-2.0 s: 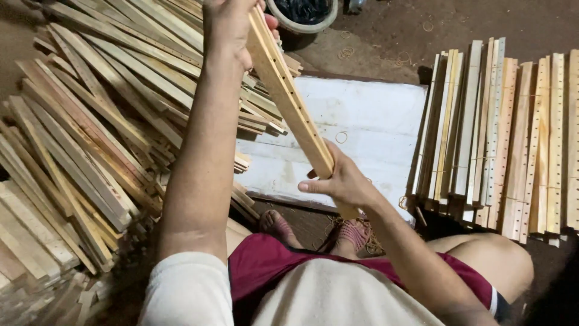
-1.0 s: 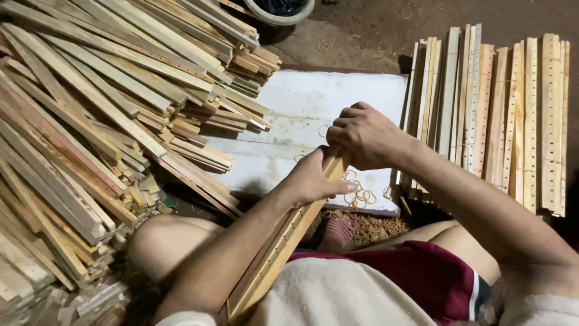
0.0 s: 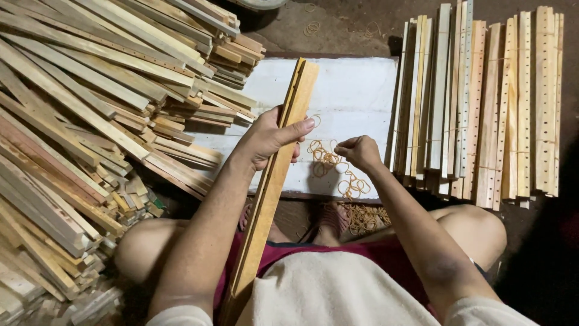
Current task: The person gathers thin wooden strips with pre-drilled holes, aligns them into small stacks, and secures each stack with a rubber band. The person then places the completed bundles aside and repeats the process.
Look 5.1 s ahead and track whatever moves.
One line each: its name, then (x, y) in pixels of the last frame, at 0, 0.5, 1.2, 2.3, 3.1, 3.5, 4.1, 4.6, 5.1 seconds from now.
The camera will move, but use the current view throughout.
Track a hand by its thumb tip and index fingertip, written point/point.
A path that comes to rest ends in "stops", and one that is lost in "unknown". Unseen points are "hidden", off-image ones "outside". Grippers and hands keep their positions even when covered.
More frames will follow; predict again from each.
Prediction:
bundle of drilled yellow wooden strips: (271, 186) (284, 192) (291, 195) (295, 99) (427, 85) (513, 94) (494, 80) hidden hidden
orange rubber band: (336, 149) (328, 133) (320, 127) hidden hidden hidden hidden hidden hidden
left hand: (313, 119)/(301, 119) (326, 139)/(322, 134) (336, 148)/(331, 138) (308, 52)/(306, 61) (420, 104)/(415, 105) (481, 150)/(469, 144) (382, 152)/(380, 157) (255, 114)/(283, 115) (136, 177)/(139, 173)
right hand: (335, 150)/(338, 146) (324, 125)/(329, 132) (330, 129)/(328, 139) (289, 193)/(299, 187) (398, 131)/(411, 134) (481, 122)/(503, 131) (461, 113)/(487, 123) (280, 149)/(278, 122) (160, 161)/(152, 136)

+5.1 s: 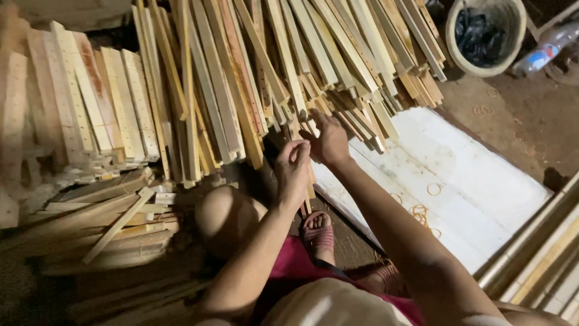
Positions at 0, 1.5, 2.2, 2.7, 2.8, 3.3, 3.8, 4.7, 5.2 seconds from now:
bunch of pale drilled wooden strips: (289, 63) (282, 57) (290, 71) (292, 73) (293, 73) (294, 76) (296, 86) (307, 116) (305, 112)
left hand: (308, 142)/(307, 139) (297, 122)/(306, 142) (304, 127)/(312, 135) (304, 125)/(315, 142) (304, 126)/(314, 141) (306, 127)/(314, 137) (307, 125)/(315, 131) (325, 139)/(325, 149) (326, 124)/(327, 156)
right hand: (302, 133)/(312, 111) (331, 84)/(333, 92) (330, 127)/(333, 128) (332, 145)/(346, 142) (347, 145)/(350, 136) (341, 121)/(337, 101) (340, 89)/(341, 99) (320, 222)/(318, 210) (331, 183)/(317, 187)

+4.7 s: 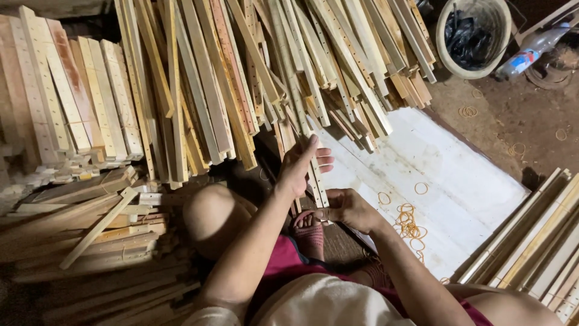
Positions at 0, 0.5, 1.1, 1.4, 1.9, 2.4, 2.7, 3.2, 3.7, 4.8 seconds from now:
bunch of pale drilled wooden strips: (299, 109) (295, 105) (290, 104) (287, 102) (282, 101) (280, 97) (280, 94) (283, 93) (283, 98) (277, 99)
left hand: (316, 132)/(316, 143) (318, 117)/(318, 149) (313, 125)/(314, 149) (310, 132)/(309, 141) (303, 124)/(303, 135) (303, 122)/(300, 130) (303, 117)/(301, 131) (306, 119)/(306, 145) (307, 127)/(304, 141) (304, 121)/(303, 139)
right hand: (311, 216)/(309, 204) (322, 177)/(308, 181) (365, 133)/(365, 135) (344, 121)/(343, 114) (289, 106)/(292, 109) (315, 80)/(319, 79) (312, 84)/(316, 72) (313, 77)/(321, 81) (333, 78)/(333, 79) (312, 104)/(314, 91)

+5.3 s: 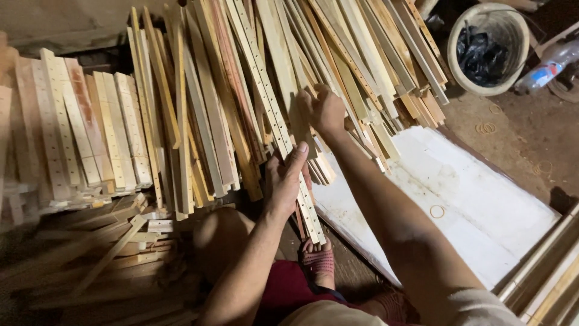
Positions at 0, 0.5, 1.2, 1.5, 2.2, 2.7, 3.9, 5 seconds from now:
bunch of pale drilled wooden strips: (279, 127) (283, 129) (297, 126) (294, 126) (284, 124) (287, 124) (299, 118) (303, 126)
single pale wooden strip: (294, 59) (310, 84) (313, 114) hidden hidden hidden hidden hidden
left hand: (304, 147)/(305, 167) (309, 150)/(307, 171) (317, 140)/(314, 151) (315, 146)/(309, 152) (305, 150)/(302, 152) (309, 146)/(309, 160) (322, 146)/(316, 155) (325, 153)/(318, 155)
right hand: (300, 94)/(312, 90) (337, 112)/(321, 127) (331, 195)/(325, 212) (330, 158)/(332, 176) (334, 103)/(339, 98) (316, 136)/(315, 134) (373, 109)/(373, 100) (364, 126)/(369, 135)

